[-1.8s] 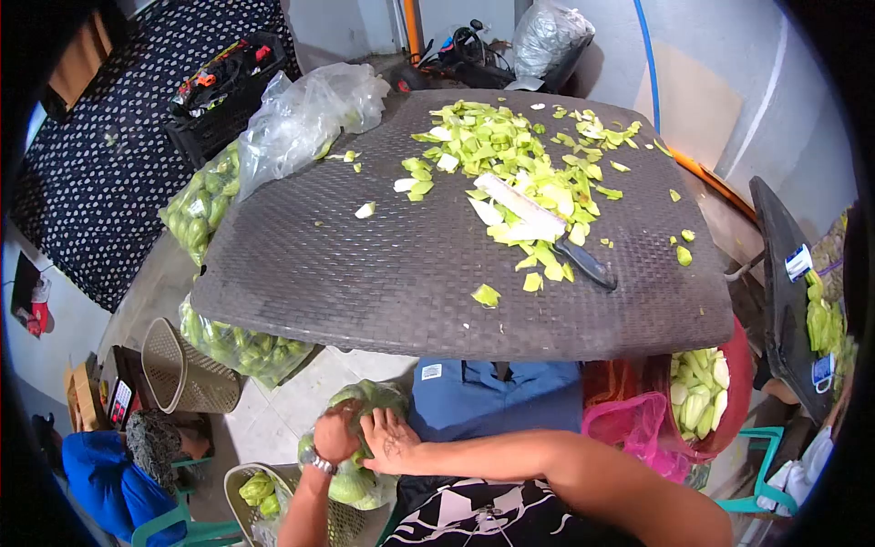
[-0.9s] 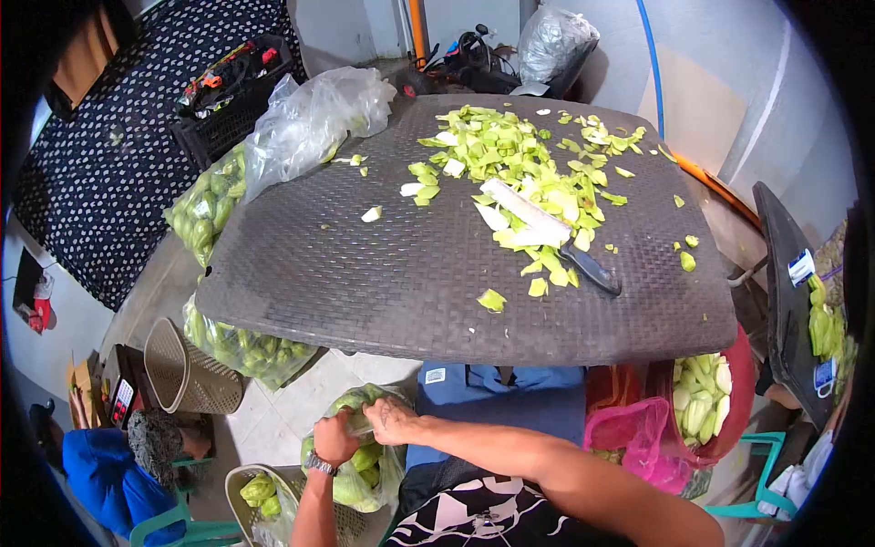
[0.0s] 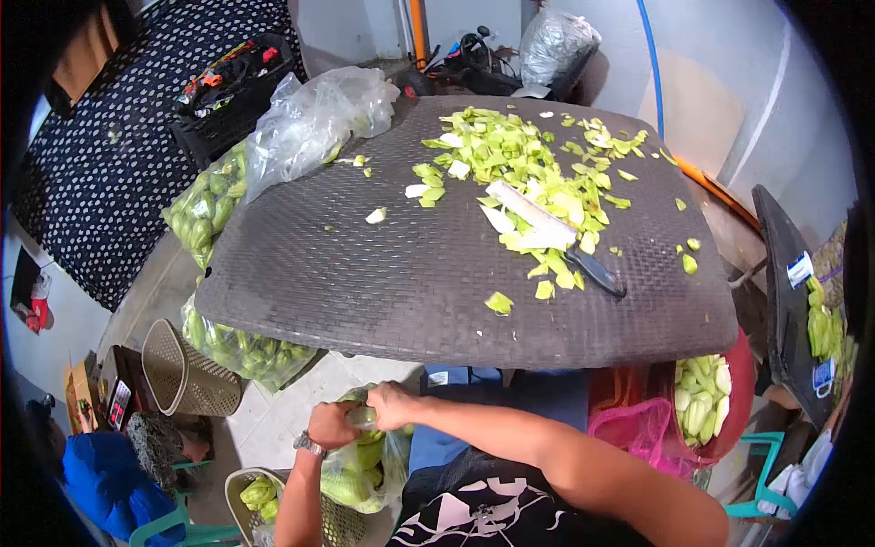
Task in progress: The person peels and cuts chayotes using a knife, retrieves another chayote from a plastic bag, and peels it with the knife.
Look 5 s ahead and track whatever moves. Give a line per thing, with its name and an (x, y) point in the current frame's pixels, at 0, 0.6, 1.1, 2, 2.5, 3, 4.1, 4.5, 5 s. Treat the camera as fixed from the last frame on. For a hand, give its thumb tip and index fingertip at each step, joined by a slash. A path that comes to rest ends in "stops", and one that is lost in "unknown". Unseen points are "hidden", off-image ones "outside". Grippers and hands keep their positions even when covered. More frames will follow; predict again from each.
clear plastic bag of chayotes: (362, 455) (364, 441) (365, 451) (362, 446) (361, 442) (362, 442) (368, 445) (382, 454) (382, 454)
green chayote: hidden hidden hidden hidden hidden hidden (366, 499) (457, 346) (469, 229)
left hand: (357, 424)/(359, 405) (365, 438)/(359, 432) (393, 418)/(392, 404) (331, 440)/(320, 430) (302, 459)/(297, 456) (315, 458)/(303, 458) (329, 429)/(335, 427) (338, 364)/(389, 350) (456, 217)/(481, 209)
right hand: (377, 420)/(377, 411) (383, 475)/(367, 458) (369, 457)/(365, 447) (379, 477)/(368, 466) (366, 478)/(352, 464) (360, 476)/(356, 470) (393, 518)/(361, 486) (450, 404)/(473, 334) (588, 266)/(589, 236)

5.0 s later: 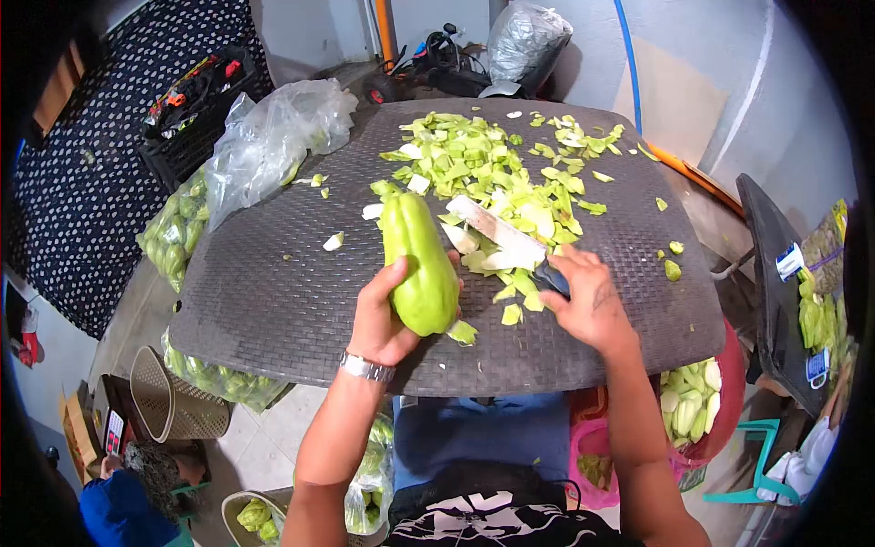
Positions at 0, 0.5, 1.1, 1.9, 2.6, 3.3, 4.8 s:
green chayote: (418, 264) (411, 190) (448, 207) (465, 218) (479, 223) (447, 218) (464, 225)
large knife with a dark handle: (522, 252) (538, 232) (546, 158) (513, 219) (484, 234) (531, 197) (481, 239)
left hand: (400, 257)/(434, 238) (395, 166)/(427, 173) (470, 228)/(453, 186) (488, 247)/(467, 201) (490, 253)/(469, 202) (465, 214)/(446, 197) (487, 251)/(456, 193)
right hand: (558, 287)/(558, 254) (558, 265)/(567, 245) (542, 190)/(535, 175) (492, 229)/(521, 188) (489, 243)/(502, 188) (539, 170)/(518, 201) (474, 252)/(511, 177)

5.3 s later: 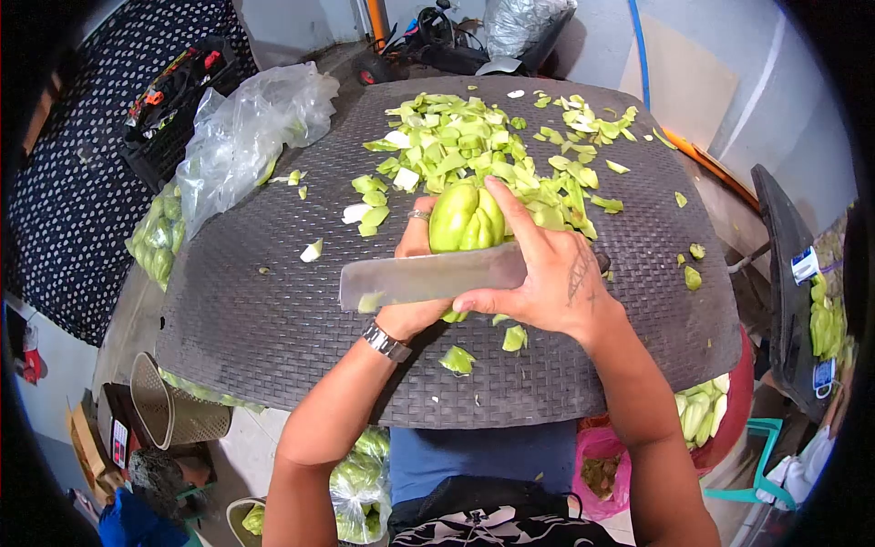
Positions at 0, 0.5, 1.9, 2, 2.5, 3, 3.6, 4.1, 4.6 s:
green chayote: (465, 239) (479, 240) (477, 265) (472, 263) (448, 231) (461, 251) (469, 261) (462, 244) (469, 253)
large knife with a dark handle: (472, 272) (484, 266) (537, 202) (542, 200) (530, 195) (482, 262) (475, 258) (476, 269) (481, 277)
left hand: (488, 247)/(467, 194) (493, 291)/(469, 215) (481, 319)/(488, 222) (474, 317)/(485, 220) (419, 218)/(465, 201) (450, 234)/(485, 232) (495, 304)/(509, 239) (458, 223)/(482, 205) (475, 238)/(492, 206)
right hand: (465, 310)/(495, 182) (486, 297)/(509, 202) (558, 193)/(538, 255) (565, 183)/(538, 256) (543, 195)/(552, 209) (485, 292)/(519, 171) (488, 275)/(516, 189) (483, 297)/(515, 173) (491, 304)/(511, 186)

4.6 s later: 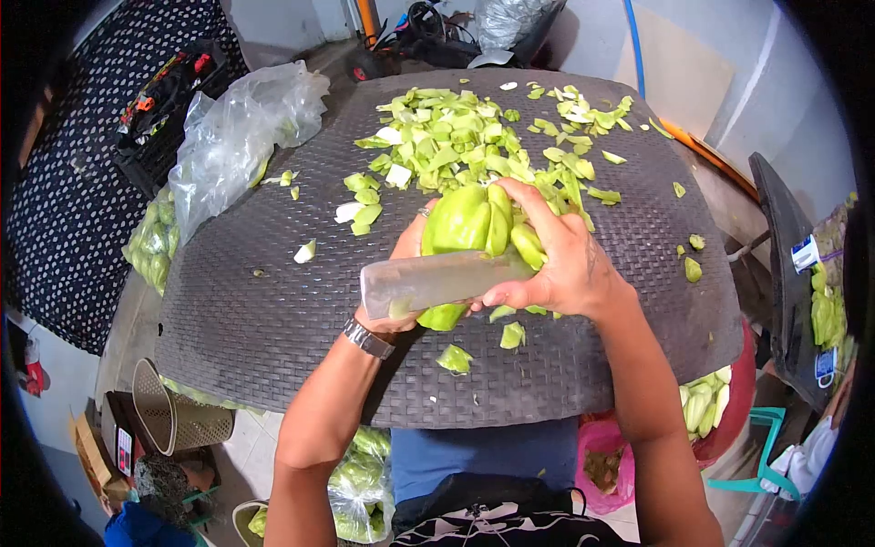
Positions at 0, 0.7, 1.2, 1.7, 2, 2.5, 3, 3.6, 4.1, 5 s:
green chayote: (462, 250) (477, 253) (473, 247) (458, 222) (454, 224) (461, 228) (456, 223) (473, 233) (479, 262) (426, 222)
large knife with a dark handle: (476, 275) (476, 239) (477, 209) (536, 192) (527, 198) (526, 185) (468, 259) (482, 257) (483, 231) (520, 201)
left hand: (468, 235)/(485, 201) (512, 286)/(489, 237) (511, 273)/(450, 211) (487, 271)/(453, 212) (493, 276)/(458, 205) (495, 286)/(466, 205) (498, 271)/(439, 193) (496, 279)/(462, 204) (495, 286)/(480, 223) (440, 211)/(432, 186)
right hand: (486, 302)/(504, 180) (478, 265)/(499, 179) (490, 238)/(485, 197) (545, 187)/(533, 205) (550, 197)/(564, 188) (538, 185)/(551, 178) (462, 295)/(495, 179) (491, 281)/(500, 191) (488, 260)/(508, 224) (542, 205)/(543, 202)

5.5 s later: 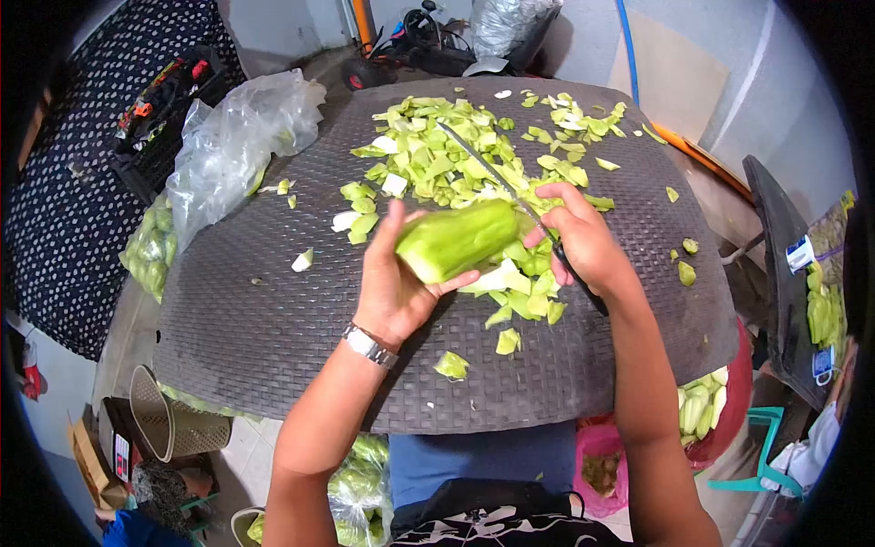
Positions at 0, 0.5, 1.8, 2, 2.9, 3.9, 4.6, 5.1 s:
green chayote: (458, 241) (435, 226) (452, 238) (460, 250) (447, 250) (440, 239) (443, 235) (451, 237)
large knife with a dark handle: (522, 205) (514, 198) (459, 280) (484, 244) (560, 198) (473, 258) (455, 272) (460, 281)
left hand: (388, 198)/(448, 211) (379, 203)/(426, 203) (424, 213)/(468, 210) (422, 227)/(458, 224) (418, 213)/(470, 225) (408, 214)/(441, 212) (409, 210)/(450, 207) (414, 217)/(453, 213)
right hand: (545, 208)/(538, 201) (554, 206)/(544, 184) (455, 309)/(488, 184) (481, 277)/(516, 169) (557, 209)/(595, 223) (474, 289)/(515, 247) (462, 299)/(506, 264) (456, 308)/(504, 259)

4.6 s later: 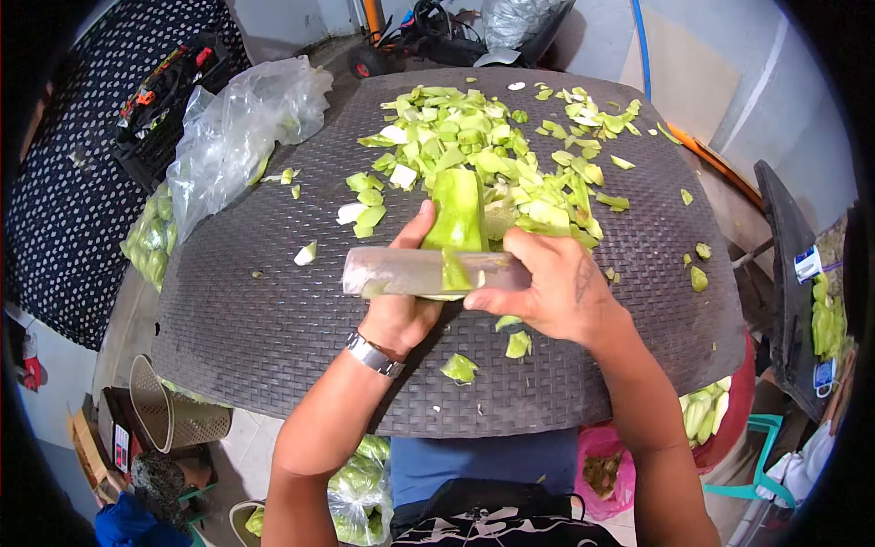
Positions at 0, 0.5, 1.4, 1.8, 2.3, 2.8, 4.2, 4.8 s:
green chayote: (455, 232) (464, 235) (438, 235) (443, 234) (455, 260) (454, 231) (469, 234) (471, 256)
large knife with a dark handle: (468, 272) (472, 282) (451, 292) (448, 299) (513, 214) (454, 296) (466, 286) (515, 241)
left hand: (419, 205)/(463, 202) (425, 213)/(466, 209) (403, 210)/(457, 207) (411, 207)/(461, 205) (426, 210)/(480, 220) (424, 207)/(475, 203) (439, 217)/(484, 213) (430, 223)/(466, 223)
right hand: (474, 302)/(522, 266) (468, 311)/(520, 261) (446, 327)/(497, 267) (447, 334)/(495, 266) (513, 236)/(552, 238) (454, 330)/(509, 272) (468, 319)/(518, 262) (517, 266)/(557, 232)

